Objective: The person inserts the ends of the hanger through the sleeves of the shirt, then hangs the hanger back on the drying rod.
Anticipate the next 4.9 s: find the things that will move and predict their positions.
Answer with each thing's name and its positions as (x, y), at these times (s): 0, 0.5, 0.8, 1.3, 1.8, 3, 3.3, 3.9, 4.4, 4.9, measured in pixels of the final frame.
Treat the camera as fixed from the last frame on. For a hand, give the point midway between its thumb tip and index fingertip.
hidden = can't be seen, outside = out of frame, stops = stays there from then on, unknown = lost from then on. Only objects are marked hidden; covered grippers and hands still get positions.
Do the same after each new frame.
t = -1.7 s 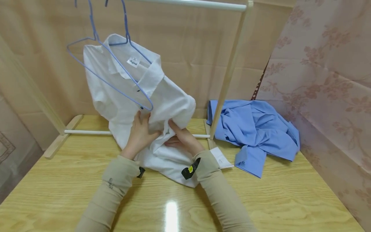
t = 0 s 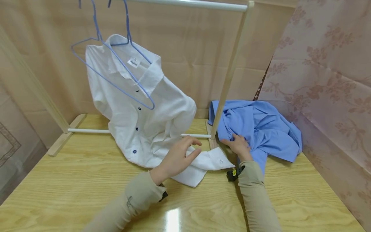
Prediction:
blue shirt: (260, 131) (259, 130) (256, 130) (253, 133) (249, 144) (238, 141) (225, 141) (205, 147) (210, 143) (226, 137)
left hand: (201, 147) (213, 157) (217, 155) (216, 149) (214, 140) (214, 132) (202, 122) (183, 114) (174, 113) (173, 115)
right hand: (228, 136) (241, 136) (252, 130) (262, 122) (273, 125) (266, 115) (255, 120) (229, 144) (252, 113) (291, 84)

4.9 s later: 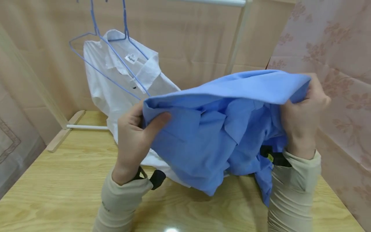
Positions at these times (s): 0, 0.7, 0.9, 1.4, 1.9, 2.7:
blue shirt: (220, 132) (204, 149) (199, 152) (196, 155) (195, 155) (196, 159)
left hand: (168, 110) (162, 107) (165, 108) (167, 110) (164, 112) (113, 56)
right hand: (288, 80) (239, 121) (226, 128) (217, 121) (223, 115) (220, 118)

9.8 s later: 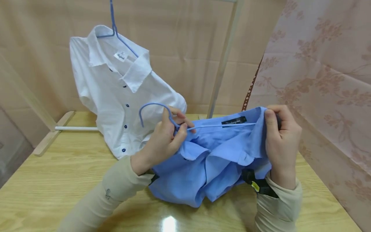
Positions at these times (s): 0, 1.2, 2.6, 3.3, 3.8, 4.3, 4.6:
blue shirt: hidden (209, 159) (208, 155) (207, 164) (201, 160) (189, 155) (181, 150)
blue wire hanger: hidden (234, 107) (249, 104) (225, 113) (218, 112) (189, 102) (173, 94)

